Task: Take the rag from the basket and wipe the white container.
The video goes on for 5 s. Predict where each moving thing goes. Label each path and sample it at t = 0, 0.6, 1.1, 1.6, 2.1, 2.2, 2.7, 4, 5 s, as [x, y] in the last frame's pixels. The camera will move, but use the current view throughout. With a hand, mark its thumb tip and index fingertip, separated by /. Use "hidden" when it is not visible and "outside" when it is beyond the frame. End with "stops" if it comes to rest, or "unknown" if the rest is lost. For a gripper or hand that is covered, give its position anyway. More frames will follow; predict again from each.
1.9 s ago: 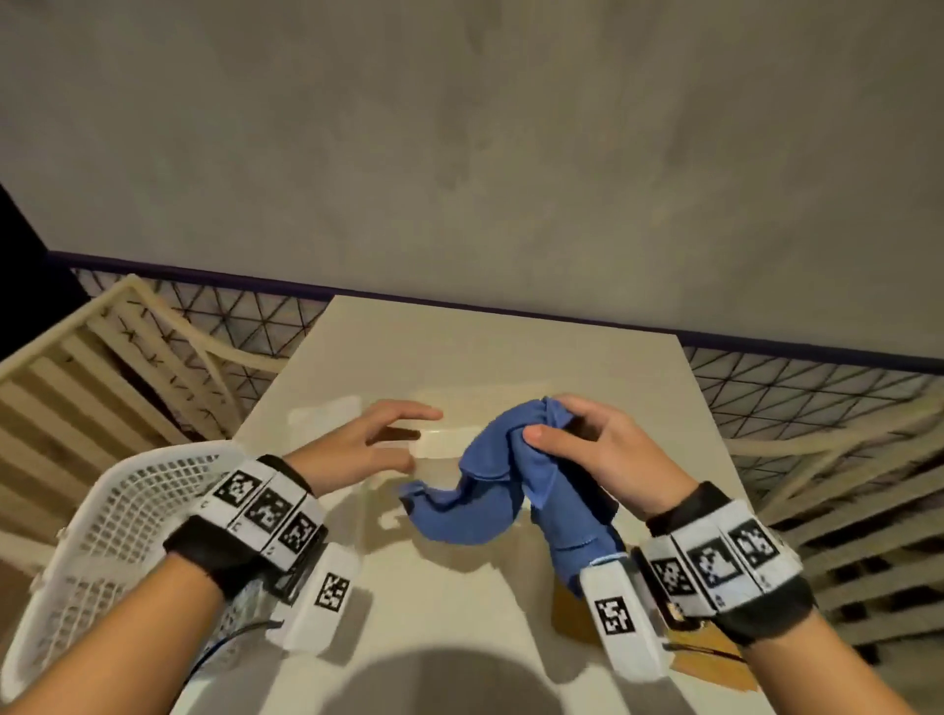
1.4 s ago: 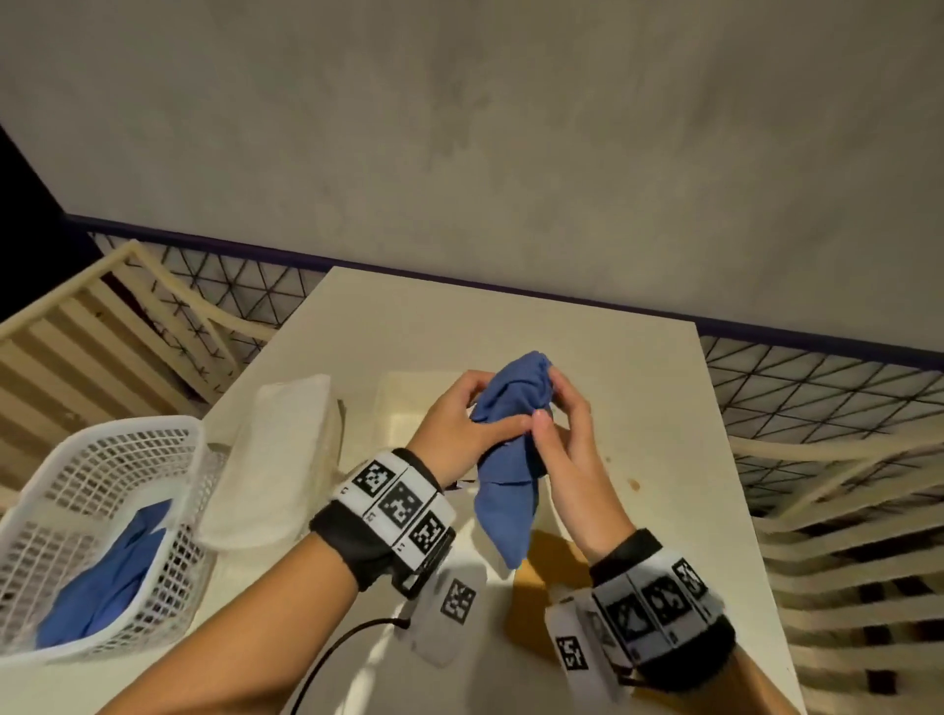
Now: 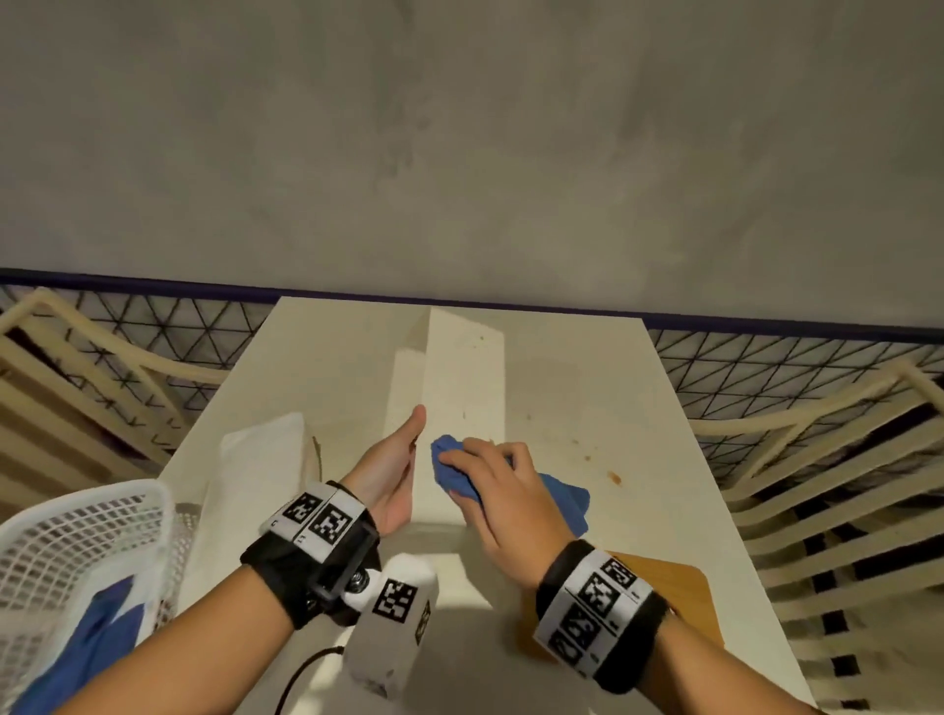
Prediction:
blue rag: [494, 475] [470, 507] [458, 435] [462, 469] [438, 400] [412, 452] [455, 347] [488, 378] [437, 442]
white rectangular container: [460, 405] [452, 408] [485, 406] [456, 402] [462, 387] [465, 386] [441, 424] [437, 454] [415, 387]
left hand: [427, 399]/[457, 443] [406, 402]/[458, 423] [436, 394]/[467, 424] [413, 379]/[431, 404] [401, 369]/[443, 392] [392, 368]/[430, 398] [399, 379]/[416, 410] [411, 434]/[396, 483] [378, 373]/[388, 368]
right hand: [461, 505]/[446, 470] [490, 519]/[447, 522] [475, 448]/[438, 427] [487, 485]/[449, 466] [451, 422]/[417, 382] [425, 467]/[386, 430] [469, 369]/[445, 331] [505, 381]/[483, 338] [446, 460]/[415, 427]

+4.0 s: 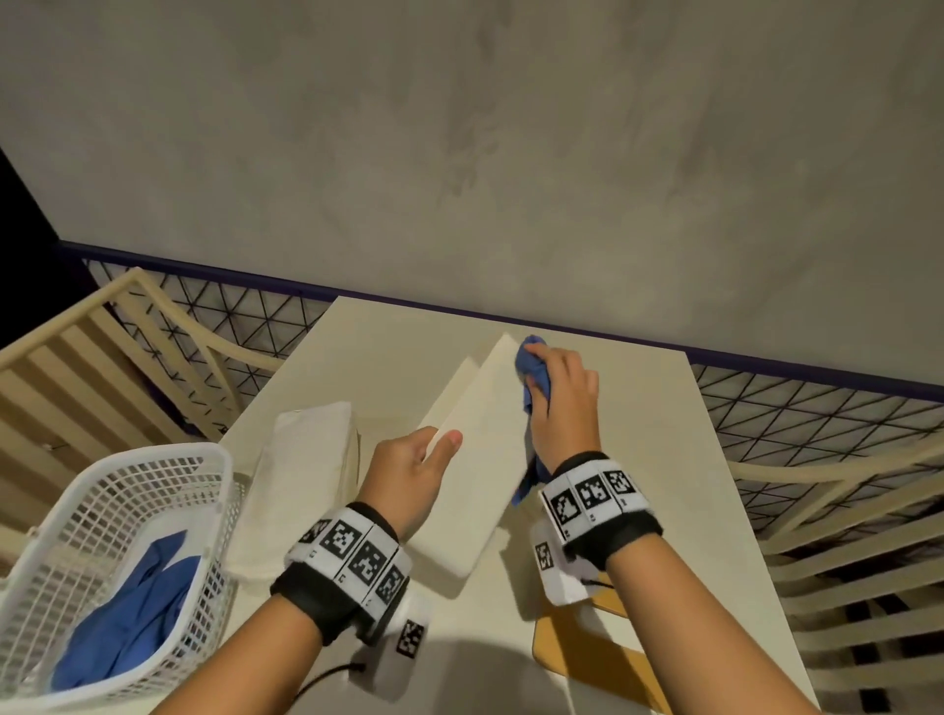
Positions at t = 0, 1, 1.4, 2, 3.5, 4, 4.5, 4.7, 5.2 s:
blue rag: [531, 386] [479, 438] [581, 395] [558, 487] [475, 439] [492, 370] [506, 373] [456, 449] [506, 406]
white rectangular container: [478, 450] [462, 385] [500, 429] [475, 478] [495, 387] [478, 423] [479, 428] [486, 399] [474, 398]
left hand: [455, 427]/[437, 471] [432, 368]/[438, 366] [466, 440]/[486, 416] [435, 378]/[486, 401] [452, 348]/[498, 370] [451, 341]/[488, 381] [446, 352]/[491, 392] [444, 368]/[469, 397] [437, 351]/[443, 362]
right hand: [547, 390]/[530, 347] [486, 456]/[460, 422] [587, 335]/[590, 327] [534, 439]/[531, 411] [491, 451]/[452, 421] [505, 390]/[474, 351] [510, 385]/[487, 350] [468, 468]/[433, 432] [513, 413]/[487, 376]

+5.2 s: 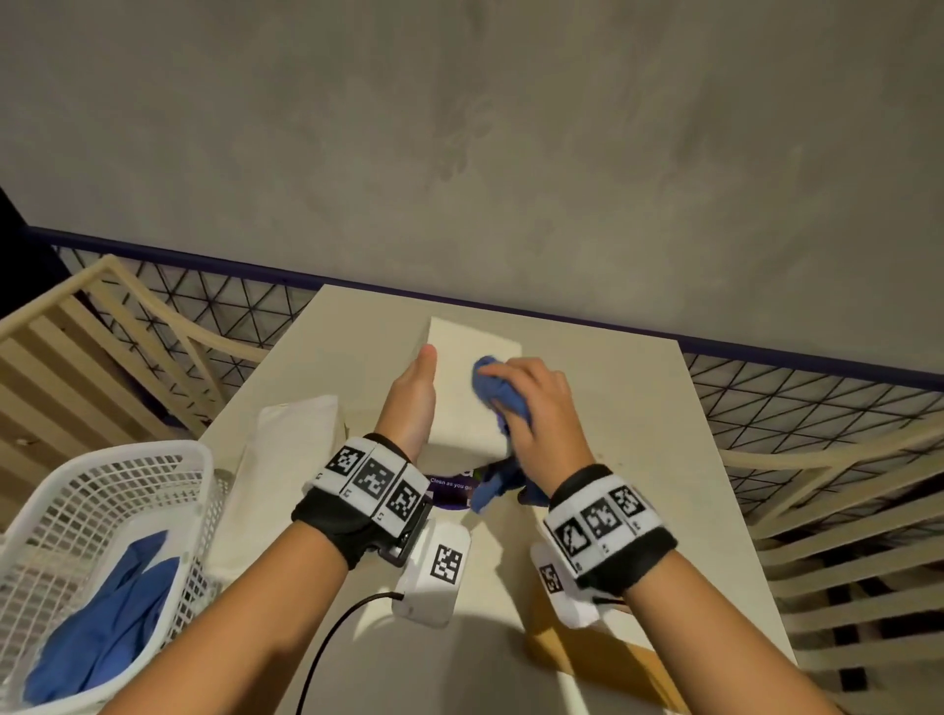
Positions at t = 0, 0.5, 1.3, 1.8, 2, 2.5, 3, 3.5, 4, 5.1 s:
blue rag: [499, 401] [527, 388] [575, 465] [590, 478] [586, 472] [579, 458] [517, 438] [508, 408] [476, 425] [459, 476]
white rectangular container: [465, 392] [475, 419] [496, 436] [519, 470] [515, 468] [505, 374] [524, 349] [534, 373] [514, 398] [498, 369]
left hand: [426, 343]/[433, 354] [461, 368]/[483, 382] [471, 386]/[482, 428] [468, 380]/[490, 399] [456, 389]/[502, 413] [469, 353]/[514, 364] [481, 357]/[523, 373] [485, 366]/[511, 387] [449, 368]/[478, 406] [451, 378]/[490, 392]
right hand: [506, 408]/[478, 370] [521, 376]/[509, 349] [564, 404]/[554, 382] [580, 411]/[579, 394] [574, 416]/[573, 394] [566, 426]/[561, 395] [533, 469]/[497, 432] [527, 427]/[492, 393] [488, 434]/[449, 403] [484, 490]/[435, 466]

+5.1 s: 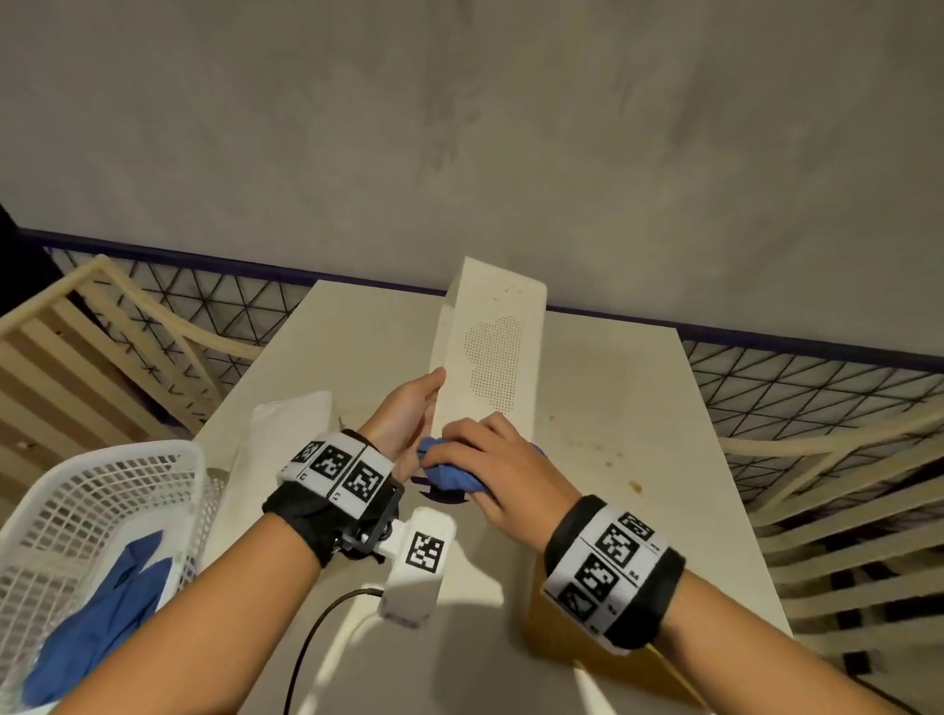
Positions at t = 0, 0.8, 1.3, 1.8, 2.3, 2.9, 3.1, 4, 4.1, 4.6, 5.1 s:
blue rag: [451, 470] [528, 416] [533, 374] [521, 365] [495, 385] [519, 454] [576, 405] [583, 455] [581, 455] [505, 416] [482, 448]
white rectangular container: [490, 361] [493, 387] [485, 406] [464, 435] [462, 419] [476, 411] [488, 422] [506, 457] [504, 446] [519, 379] [495, 388]
left hand: [442, 371]/[482, 384] [442, 360]/[467, 391] [449, 379]/[454, 420] [442, 396]/[413, 445] [434, 390]/[406, 437] [438, 381]/[439, 428] [440, 393]/[469, 422] [465, 330]/[518, 367] [460, 337]/[514, 369] [471, 349]/[513, 382] [455, 358]/[473, 374]
right hand: [477, 484]/[426, 461] [526, 424]/[502, 399] [529, 388]/[515, 349] [521, 346]/[509, 325] [500, 384]/[487, 355] [517, 400]/[514, 374] [582, 348]/[580, 338] [578, 382]/[574, 366] [570, 389]/[566, 366] [505, 419]/[472, 392] [494, 469]/[461, 448]

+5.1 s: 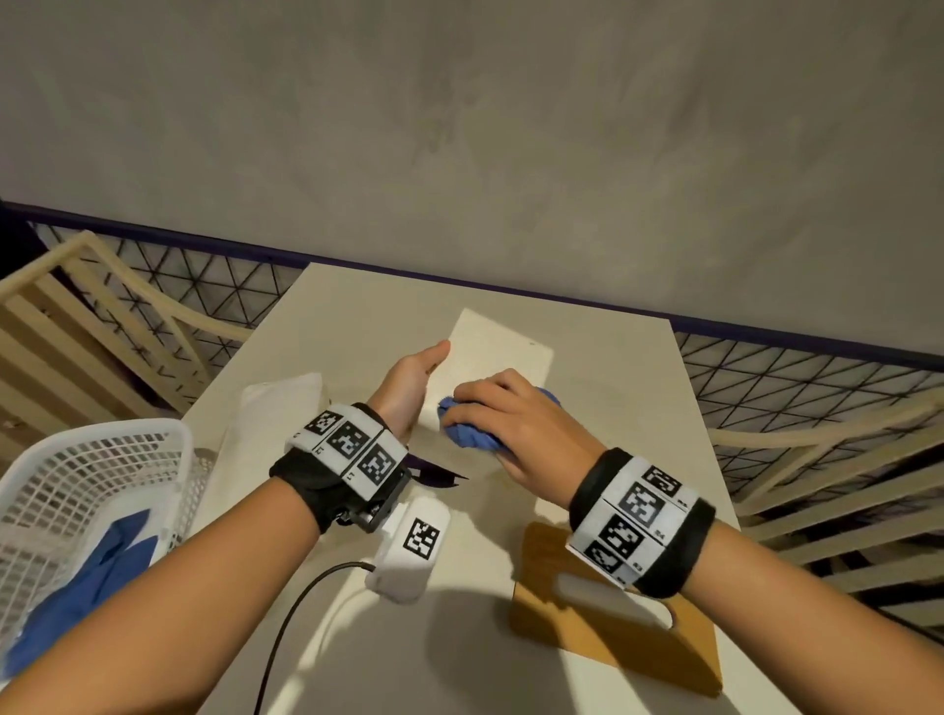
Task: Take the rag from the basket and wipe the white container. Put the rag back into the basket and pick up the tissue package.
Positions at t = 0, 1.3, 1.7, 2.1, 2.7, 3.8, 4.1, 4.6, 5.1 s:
blue rag: [472, 431] [455, 380] [447, 416] [486, 321] [537, 386] [499, 476] [545, 466] [588, 489] [592, 457]
white rectangular container: [487, 372] [464, 385] [465, 359] [465, 408] [470, 416] [486, 372] [504, 390] [483, 400] [487, 414]
left hand: [447, 341]/[465, 357] [421, 316]/[471, 360] [409, 315]/[460, 345] [459, 356]/[463, 386] [454, 362]/[463, 389] [461, 325]/[467, 339] [544, 366]/[505, 361] [553, 435]/[552, 429] [614, 416]/[587, 412]
right hand: [484, 451]/[451, 430] [461, 387]/[429, 361] [456, 418]/[415, 398] [479, 321]/[460, 301] [506, 352]/[495, 329] [531, 387]/[513, 385] [545, 403]/[537, 408] [601, 445]/[608, 454] [639, 390]/[610, 404]

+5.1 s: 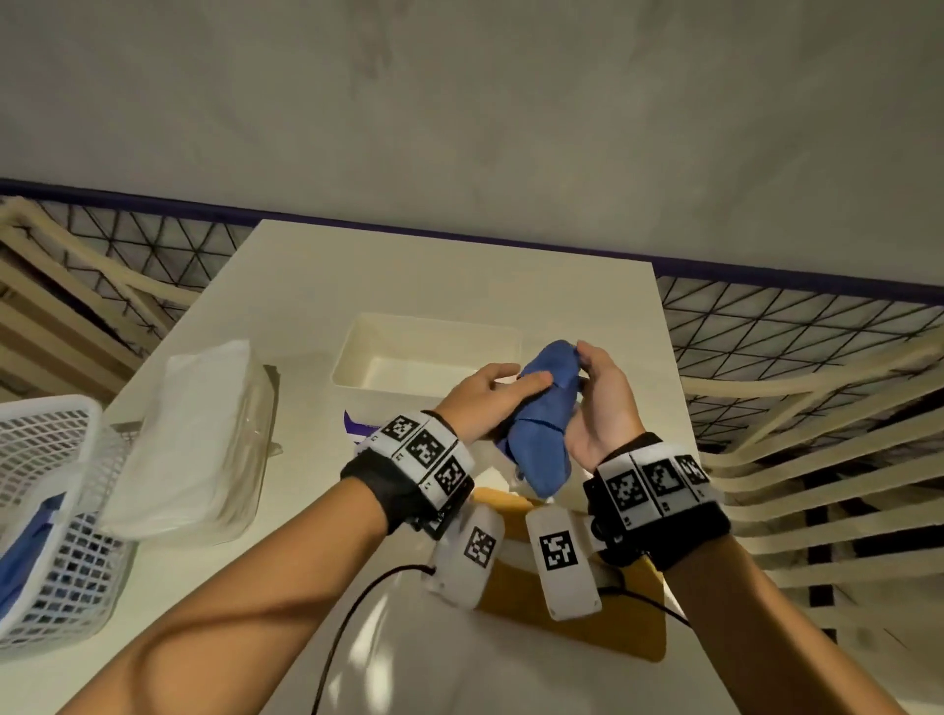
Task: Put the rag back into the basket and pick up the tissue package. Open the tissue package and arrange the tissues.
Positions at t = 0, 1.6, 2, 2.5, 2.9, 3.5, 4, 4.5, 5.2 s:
blue rag: [543, 417] outside stops
white tissue pack: [192, 442] hidden hidden hidden [361, 543] [324, 559] [315, 563] [326, 568] [340, 530]

